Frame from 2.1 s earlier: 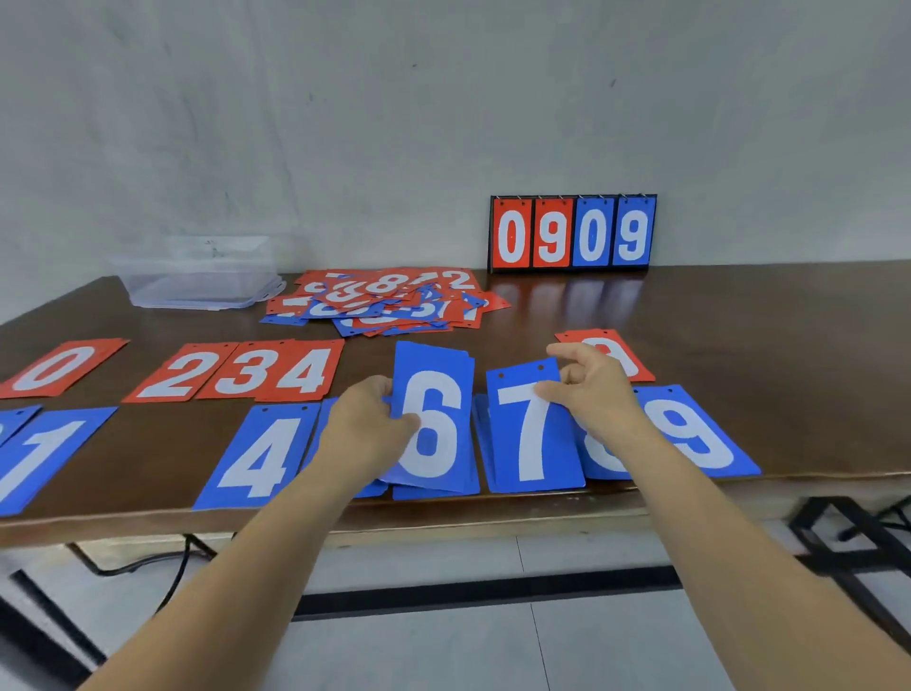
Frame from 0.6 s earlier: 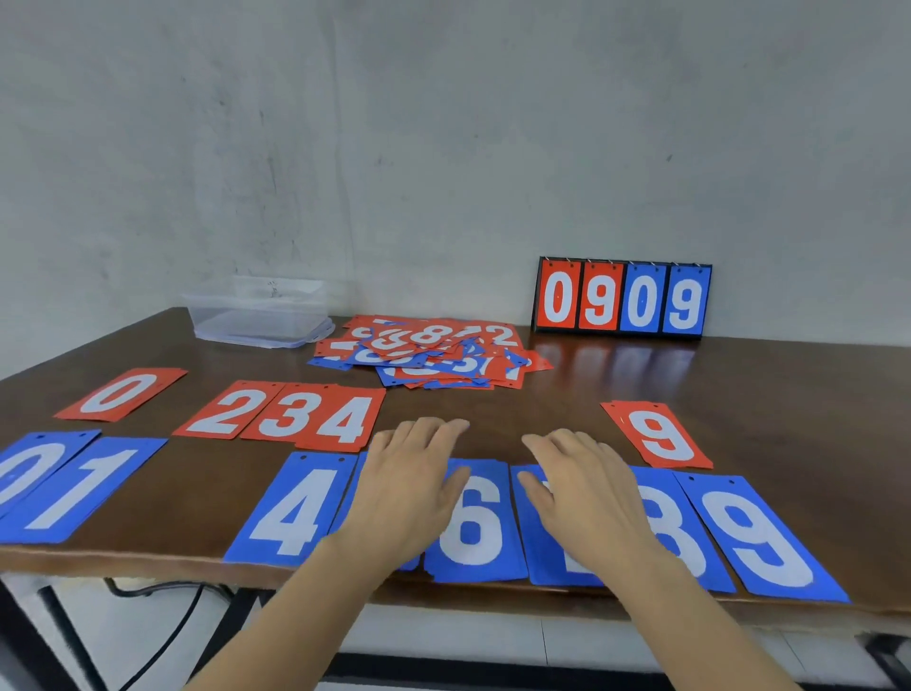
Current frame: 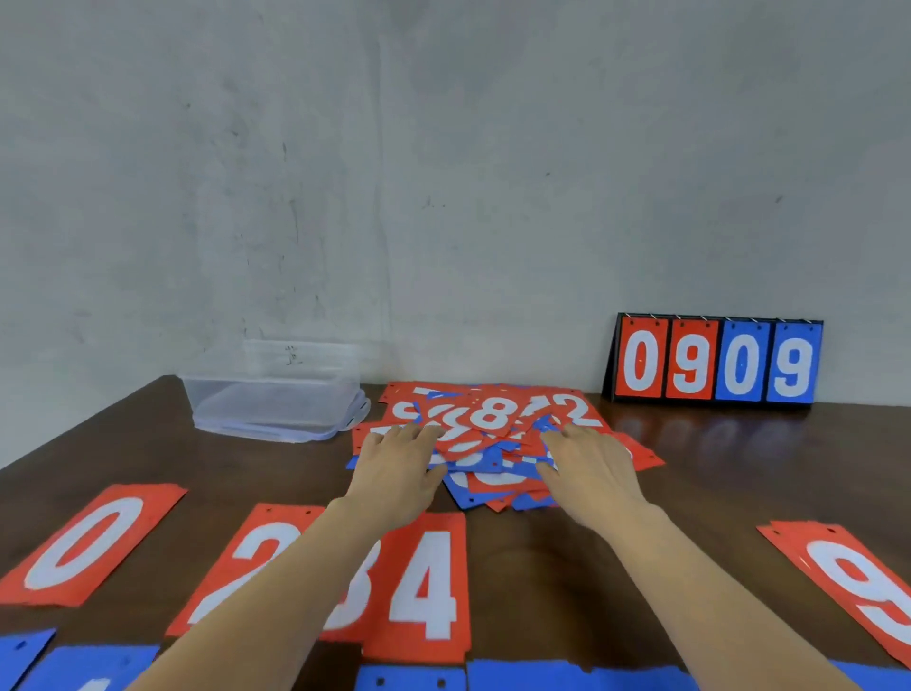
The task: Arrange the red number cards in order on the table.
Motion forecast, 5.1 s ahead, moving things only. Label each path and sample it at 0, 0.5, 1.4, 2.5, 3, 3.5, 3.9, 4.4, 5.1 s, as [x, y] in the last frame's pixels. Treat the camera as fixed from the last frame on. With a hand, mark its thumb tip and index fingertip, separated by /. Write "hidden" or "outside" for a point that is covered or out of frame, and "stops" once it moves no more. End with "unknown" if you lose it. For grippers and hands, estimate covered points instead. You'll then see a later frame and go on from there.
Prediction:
red number 9 card: [413, 413] [413, 413] [421, 402] [529, 408] [680, 474] [823, 538] [817, 557] stops
red number 8 card: [492, 413] [492, 413] [519, 431] [490, 418] [609, 468] [708, 536] [737, 562] [759, 579] [794, 584]
left hand: [445, 456]/[444, 418] [456, 432]/[425, 400] [406, 417]/[394, 405] [481, 425]/[476, 413] [612, 471]/[588, 455] [713, 544]/[681, 530] [738, 564]/[714, 564] [778, 594]/[749, 540] [798, 580]/[747, 515]
right hand: [539, 447]/[542, 428] [470, 435]/[489, 409] [530, 427]/[559, 400] [515, 421]/[514, 426] [699, 465]/[695, 455] [896, 549]/[885, 508] [894, 572]/[889, 524] [860, 595]/[826, 556] [829, 566]/[812, 534]

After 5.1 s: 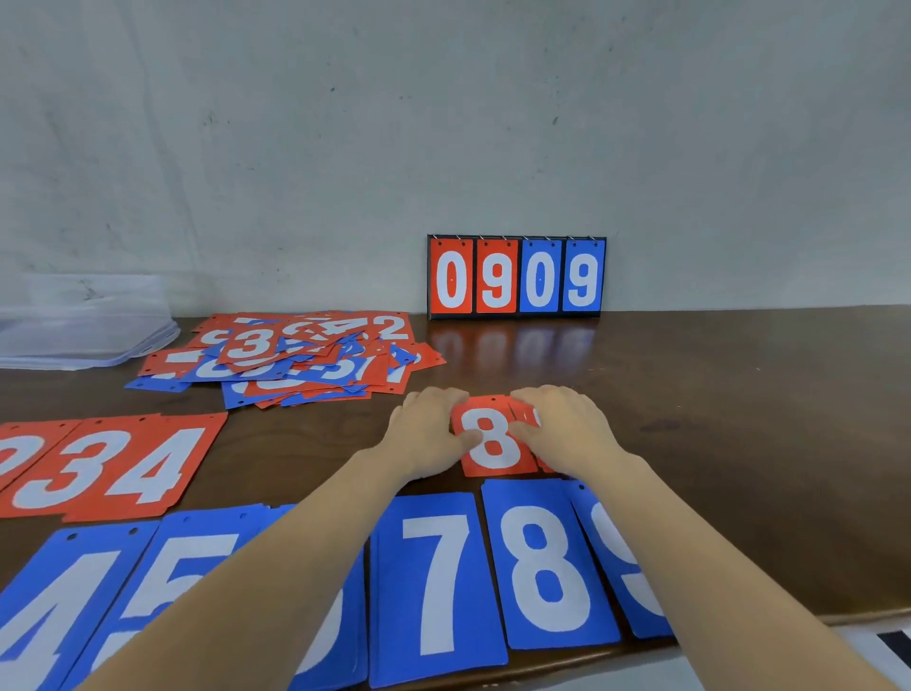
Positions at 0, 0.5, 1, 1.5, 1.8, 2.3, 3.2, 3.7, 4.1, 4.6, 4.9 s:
red number 9 card: [532, 420] [571, 424] stops
red number 3 card: [251, 343] [251, 343] [251, 343] [254, 356] [261, 354] [265, 349] [57, 386] [49, 443] [66, 439] [96, 452] [84, 472]
red number 4 card: [343, 326] [343, 326] [343, 326] [345, 363] [361, 363] [382, 346] [223, 388] [204, 452] [188, 461] [208, 455] [205, 456]
left hand: [484, 429]/[467, 388] [304, 376]/[289, 343] [260, 368]/[241, 331] [251, 373]/[250, 360] [267, 365]/[227, 331] [252, 352]/[237, 323] [2, 379]/[12, 387] outside/[3, 432] [19, 422]/[21, 420] [38, 433]/[42, 410] [33, 454]/[32, 436]
right hand: [506, 416]/[511, 397] [378, 370]/[390, 343] [295, 347]/[328, 313] [326, 372]/[336, 381] [309, 358]/[372, 338] [357, 353]/[384, 324] [206, 386]/[226, 382] [196, 448]/[216, 445] [148, 463]/[164, 444] [174, 457]/[185, 441] [175, 459]/[184, 442]

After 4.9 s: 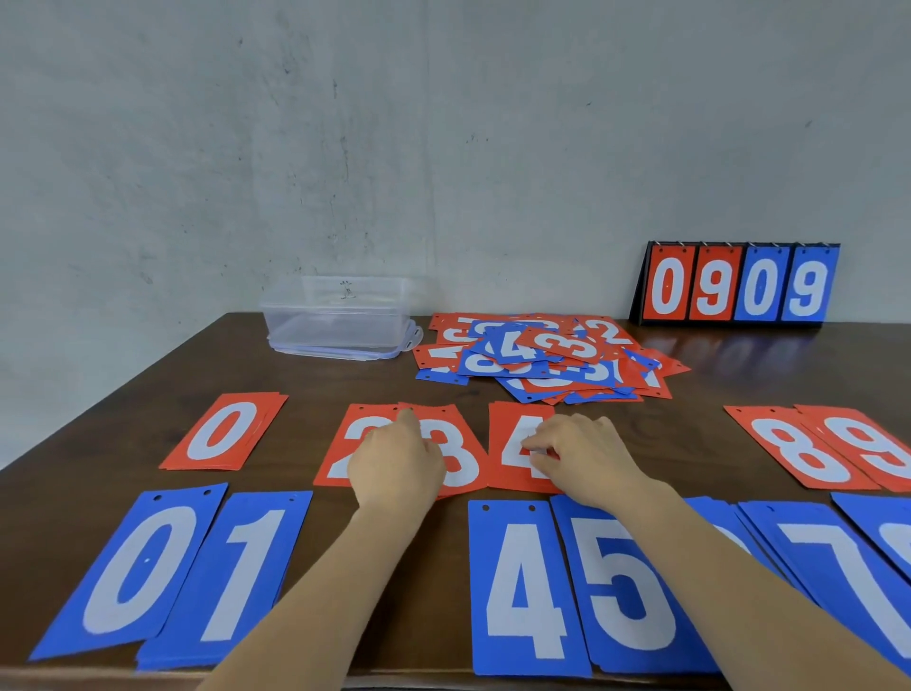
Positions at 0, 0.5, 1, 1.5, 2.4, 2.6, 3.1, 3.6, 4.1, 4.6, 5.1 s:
blue number 4 card: [514, 345] [514, 345] [514, 345] [514, 345] [507, 343] [503, 334] [484, 302] [461, 314] [393, 353] [343, 413] [347, 437]
red number 3 card: [565, 346] [565, 346] [565, 346] [565, 346] [556, 334] [556, 328] [577, 310] [579, 312] [545, 359] [467, 407] [440, 437]
left hand: [423, 434]/[409, 418] [450, 452]/[450, 424] [466, 426]/[461, 395] [514, 376]/[503, 350] [503, 352]/[476, 339] [481, 338]/[474, 335] [456, 319]/[466, 311] [430, 322]/[433, 332] [369, 363]/[368, 359] [314, 426]/[309, 427] [315, 452]/[314, 454]
right hand: [527, 448]/[515, 432] [532, 448]/[514, 432] [534, 435]/[522, 414] [587, 384]/[586, 371] [554, 356]/[585, 319] [563, 344]/[591, 321] [602, 316]/[602, 317] [602, 319]/[602, 328] [559, 371]/[568, 362] [484, 413]/[494, 402] [466, 436]/[476, 412]

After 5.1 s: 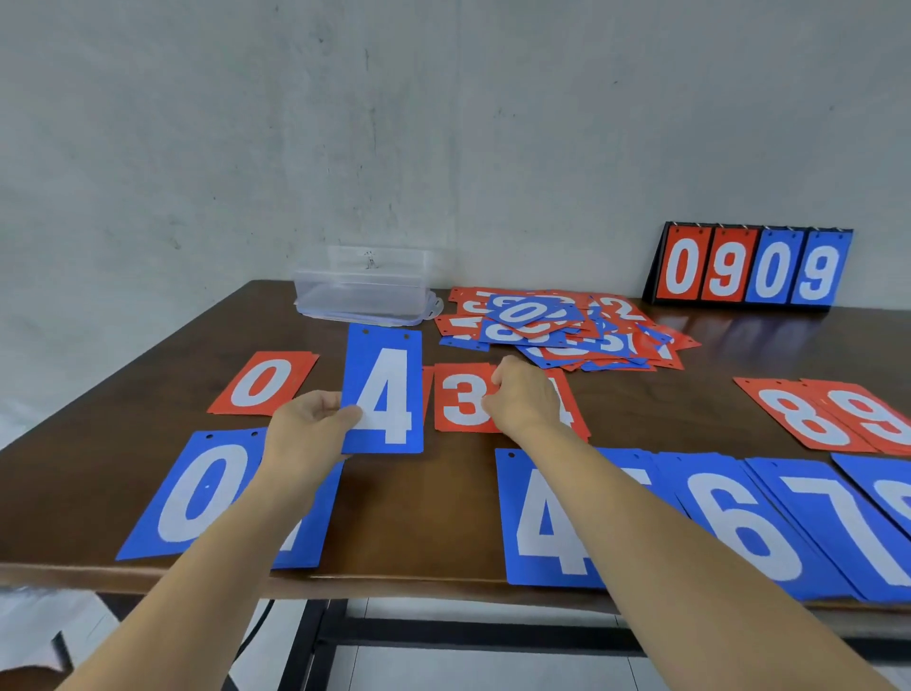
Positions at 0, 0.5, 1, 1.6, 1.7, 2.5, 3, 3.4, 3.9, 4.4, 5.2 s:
blue number 4 card: [383, 390] [515, 451] [544, 511] [551, 515] [544, 513] stops
blue number 0 card: [521, 311] [521, 311] [521, 311] [521, 311] [521, 311] [521, 311] [521, 311] [517, 310] [496, 283] [496, 268] [354, 288]
blue number 8 card: hidden hidden hidden hidden hidden hidden [555, 300] [555, 310] [549, 297] [574, 252] [489, 258]
left hand: [358, 399]/[356, 401] [488, 453]/[481, 453] [520, 504]/[493, 470] [556, 529]/[537, 480] [556, 526]/[533, 478] [516, 335]/[500, 315] [529, 304]/[491, 283] [524, 324]/[489, 299] [478, 290]/[471, 286] [484, 283]/[478, 274] [338, 307]/[340, 301]
right hand: [491, 396]/[500, 375] [618, 396]/[620, 380] [658, 437]/[657, 420] [660, 454]/[654, 435] [658, 451]/[653, 432] [597, 341]/[602, 334] [556, 307]/[592, 291] [551, 321]/[590, 298] [590, 304]/[590, 306] [607, 269]/[608, 264] [527, 263]/[530, 256]

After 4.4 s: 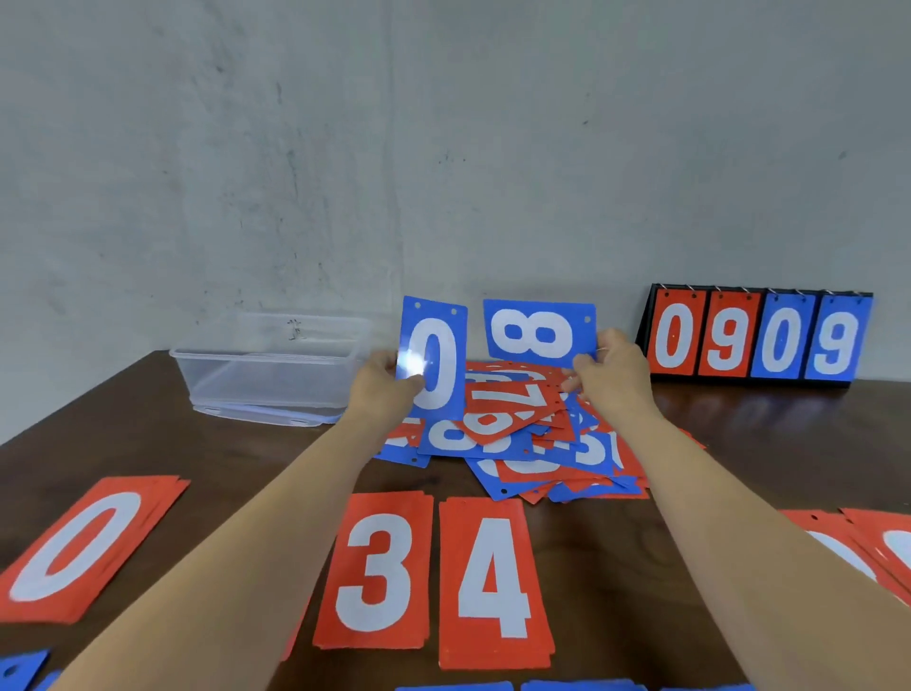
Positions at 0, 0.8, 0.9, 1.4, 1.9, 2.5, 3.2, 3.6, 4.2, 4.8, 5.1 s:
blue number 0 card: [431, 359] [205, 414] [136, 437] outside outside outside outside outside outside outside hidden
blue number 8 card: [537, 333] [405, 365] [372, 393] [298, 512] [269, 590] [274, 690] outside outside outside stops
left hand: [419, 376]/[412, 362] [167, 449]/[173, 439] [88, 471]/[91, 462] outside outside outside [503, 651]/[462, 556] [759, 688]/[682, 583] [780, 679]/[695, 576] [499, 467]/[470, 427] [471, 415]/[442, 384]
right hand: [580, 355]/[582, 348] [462, 369]/[467, 358] [430, 391]/[439, 372] [349, 487]/[378, 435] [317, 547]/[361, 482] [319, 611]/[360, 533] outside outside outside [644, 468]/[658, 444] [553, 406]/[584, 416]

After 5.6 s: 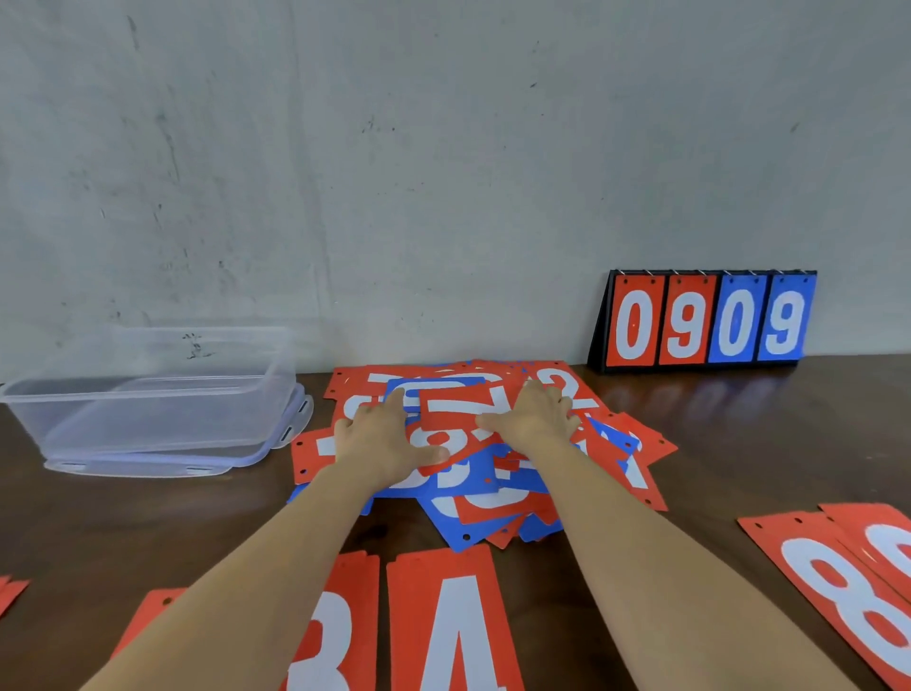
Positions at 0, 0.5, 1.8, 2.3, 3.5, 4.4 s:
red number 6 card: [438, 443] [436, 405] [570, 523] [623, 549] [648, 614] [680, 635]
red number 7 card: [470, 403] [552, 354] outside [862, 576] [771, 596] [778, 621]
left hand: [447, 441]/[399, 384] [400, 408]/[396, 399] [555, 542]/[510, 474] [612, 561]/[551, 495] [633, 618]/[571, 537] [721, 657]/[674, 568]
right hand: [479, 414]/[533, 382] [593, 374]/[588, 360] outside [880, 490]/[877, 487] [756, 520]/[774, 530] [817, 659]/[767, 570]

